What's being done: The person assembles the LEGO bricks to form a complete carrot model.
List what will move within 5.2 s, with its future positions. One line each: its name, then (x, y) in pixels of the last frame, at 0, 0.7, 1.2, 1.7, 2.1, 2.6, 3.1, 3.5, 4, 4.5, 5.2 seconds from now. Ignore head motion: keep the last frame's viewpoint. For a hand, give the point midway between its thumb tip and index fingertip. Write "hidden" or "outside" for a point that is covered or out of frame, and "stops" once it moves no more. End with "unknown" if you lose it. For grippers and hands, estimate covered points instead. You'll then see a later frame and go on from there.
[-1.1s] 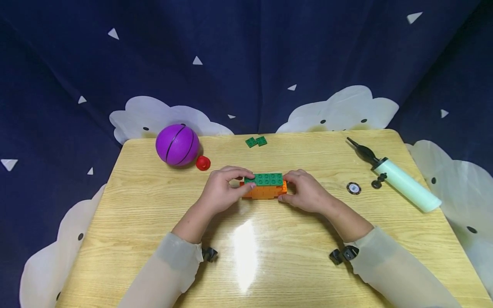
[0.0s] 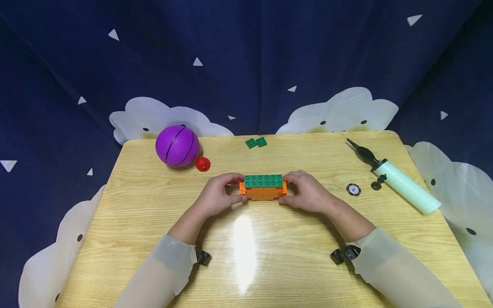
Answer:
small green square LEGO plate: (251, 143) (251, 143) (251, 143) (251, 143) (251, 143) (249, 149) (244, 153) (241, 156) (238, 163) (235, 172) (242, 181)
left hand: (248, 188) (242, 183) (245, 162) (248, 149) (253, 145) (250, 152) (245, 155) (243, 157) (241, 163) (239, 173) (247, 181)

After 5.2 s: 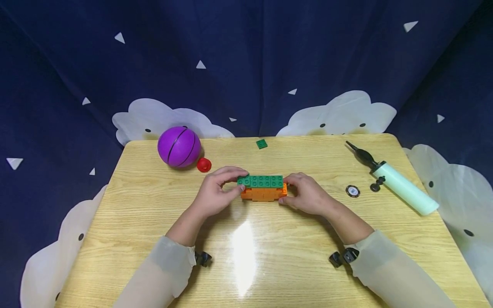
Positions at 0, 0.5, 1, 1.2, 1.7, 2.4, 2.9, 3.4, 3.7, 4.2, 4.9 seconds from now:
left hand: (248, 181) (251, 181) (252, 182) (251, 182) (252, 183) (257, 182) (256, 180) (246, 187) (244, 192) stops
right hand: (282, 192) (282, 192) (282, 192) (282, 192) (281, 193) (281, 193) (281, 192) (282, 192) (282, 192) (287, 189) (279, 169)

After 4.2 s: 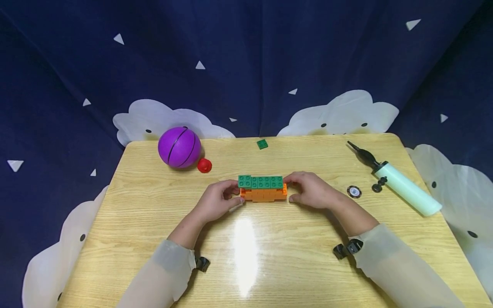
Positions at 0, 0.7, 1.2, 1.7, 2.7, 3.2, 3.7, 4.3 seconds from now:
small green square LEGO plate: (262, 145) (262, 145) (262, 145) (262, 145) (270, 158) (281, 160) (285, 168) (284, 180)
right hand: (288, 190) (280, 170) (272, 157) (267, 148) (273, 159) (283, 160) (285, 168) (284, 179)

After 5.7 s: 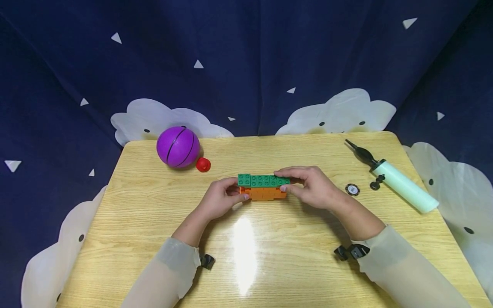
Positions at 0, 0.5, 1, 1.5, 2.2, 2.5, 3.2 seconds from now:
small green square LEGO plate: (244, 180) (244, 180) (244, 180) (244, 179) (246, 176) (246, 169) hidden
small green square LEGO plate: (283, 181) (283, 181) (283, 179) (282, 179) (283, 175) (283, 167) hidden
right hand: (280, 181) (277, 181) (280, 180) (289, 195) (286, 192) (286, 186) unknown

